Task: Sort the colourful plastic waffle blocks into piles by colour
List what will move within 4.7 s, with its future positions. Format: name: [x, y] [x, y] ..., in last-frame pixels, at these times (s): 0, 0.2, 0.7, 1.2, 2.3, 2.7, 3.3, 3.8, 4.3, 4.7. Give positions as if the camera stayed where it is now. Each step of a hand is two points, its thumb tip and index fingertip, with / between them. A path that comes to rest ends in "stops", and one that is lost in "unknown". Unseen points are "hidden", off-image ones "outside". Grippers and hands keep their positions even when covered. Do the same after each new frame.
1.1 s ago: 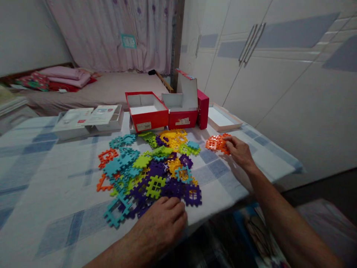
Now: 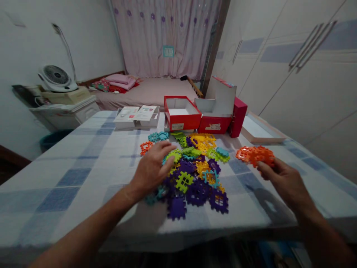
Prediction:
orange waffle block: [262, 159] [266, 172] [266, 173] [266, 173] [266, 173] [266, 173] [266, 173] [266, 173] [266, 173] hidden
orange open-frame waffle block: [146, 168] [146, 168] [146, 167] [146, 166] [130, 149] [131, 149] [129, 147] [137, 145] [208, 138] [265, 165]
orange window waffle block: [146, 147] [146, 147] [146, 147] [146, 147] [150, 152] [151, 150] [148, 145] [143, 150] [208, 138] [265, 165]
left hand: [174, 158]/[177, 150] [150, 157]/[151, 151] [155, 158]/[154, 151] [146, 160]/[151, 155] [126, 147]/[131, 150] [127, 148]/[133, 151] [126, 146]/[130, 148] [136, 145]/[139, 145] [140, 148]/[142, 151] [149, 154]/[152, 152]
right hand: [256, 164]/[259, 170] [266, 161]/[270, 162] [185, 157]/[179, 146] [166, 150]/[164, 149] [145, 148]/[145, 148] [149, 153]/[149, 146] [142, 143]/[146, 140] [139, 144]/[145, 149] [208, 134]/[208, 125] [266, 159]/[264, 155]

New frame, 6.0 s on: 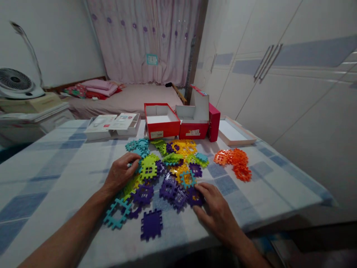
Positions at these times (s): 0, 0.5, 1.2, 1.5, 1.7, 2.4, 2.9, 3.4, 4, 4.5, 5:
bunch of purple waffle blocks: [195, 197] [197, 198] [197, 168] [196, 164] [198, 161] [182, 157] [178, 149] [173, 158] [177, 151] [186, 147] [189, 146]
left hand: [139, 161]/[141, 161] [139, 162]/[143, 161] [138, 160]/[142, 160] [142, 160]/[146, 158] [161, 165]/[166, 158] [160, 155]/[163, 149] [128, 148]/[129, 139] [164, 166]/[163, 160] [168, 143]/[169, 148] [168, 148]/[169, 145] [168, 145]/[170, 144]
right hand: [198, 206]/[194, 187] [201, 207]/[195, 191] [198, 174]/[197, 164] [199, 171]/[194, 163] [202, 166]/[198, 159] [183, 161]/[179, 153] [181, 152]/[179, 151] [173, 161]/[174, 163] [179, 151]/[178, 149] [189, 146]/[191, 142] [189, 145]/[190, 143]

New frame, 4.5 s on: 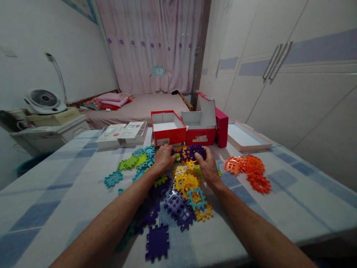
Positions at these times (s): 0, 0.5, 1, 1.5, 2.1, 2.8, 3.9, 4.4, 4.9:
left hand: [175, 156]/[175, 153] [174, 152]/[177, 152] [178, 152]/[177, 151] [181, 150]/[182, 148] [165, 159]/[165, 160] [181, 165]/[184, 163] [178, 149]/[177, 156] [170, 155]/[169, 153] [161, 143]/[163, 143]
right hand: [196, 153]/[198, 149] [196, 153]/[197, 150] [193, 156]/[191, 151] [199, 150]/[201, 148] [198, 152]/[200, 148] [195, 154]/[195, 150] [199, 151]/[199, 150] [194, 158]/[196, 154] [194, 154]/[193, 151]

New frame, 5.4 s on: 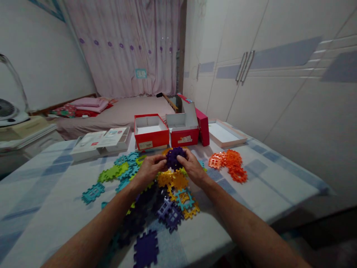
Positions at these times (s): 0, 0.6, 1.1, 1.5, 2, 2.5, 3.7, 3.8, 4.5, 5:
bunch of purple waffle blocks: [176, 158] [218, 158] [251, 158] stops
bunch of purple waffle blocks: [170, 213] [170, 213] [170, 213] [167, 210] [175, 199] [171, 203] [160, 185] [158, 184] [139, 195] [132, 196]
left hand: [172, 161]/[173, 162] [122, 167]/[123, 166] [127, 177]/[129, 170] [141, 181]/[143, 177] [121, 171]/[125, 169] [122, 172]/[127, 168] [127, 174]/[132, 171] stops

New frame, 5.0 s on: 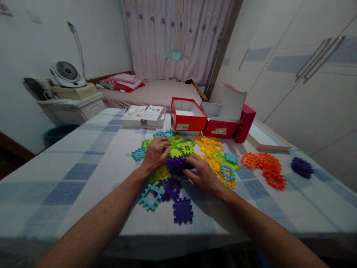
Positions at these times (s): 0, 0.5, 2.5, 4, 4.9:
bunch of purple waffle blocks: [178, 165] [187, 150] hidden [316, 183] [316, 183]
purple window waffle block: hidden hidden [209, 186] [211, 184] [190, 208]
left hand: [169, 147]/[172, 147] [182, 150]/[186, 147] [171, 150]/[171, 150] [144, 144]/[148, 143] [143, 142]/[147, 141]
right hand: [186, 169]/[185, 168] [192, 159]/[192, 144] unknown

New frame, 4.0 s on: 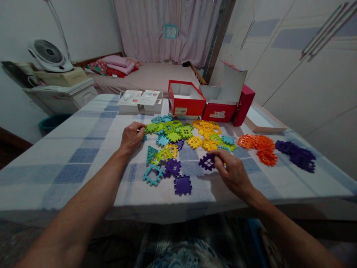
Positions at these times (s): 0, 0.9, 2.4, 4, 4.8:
purple window waffle block: [208, 162] [189, 183] [176, 167] [254, 143] hidden
solid purple square waffle block: [182, 185] [184, 189] [174, 168] [257, 143] hidden
right hand: [213, 159]/[205, 157] [186, 187]/[189, 181] [174, 173]/[173, 161] [260, 144]/[260, 134] [294, 131]/[293, 129]

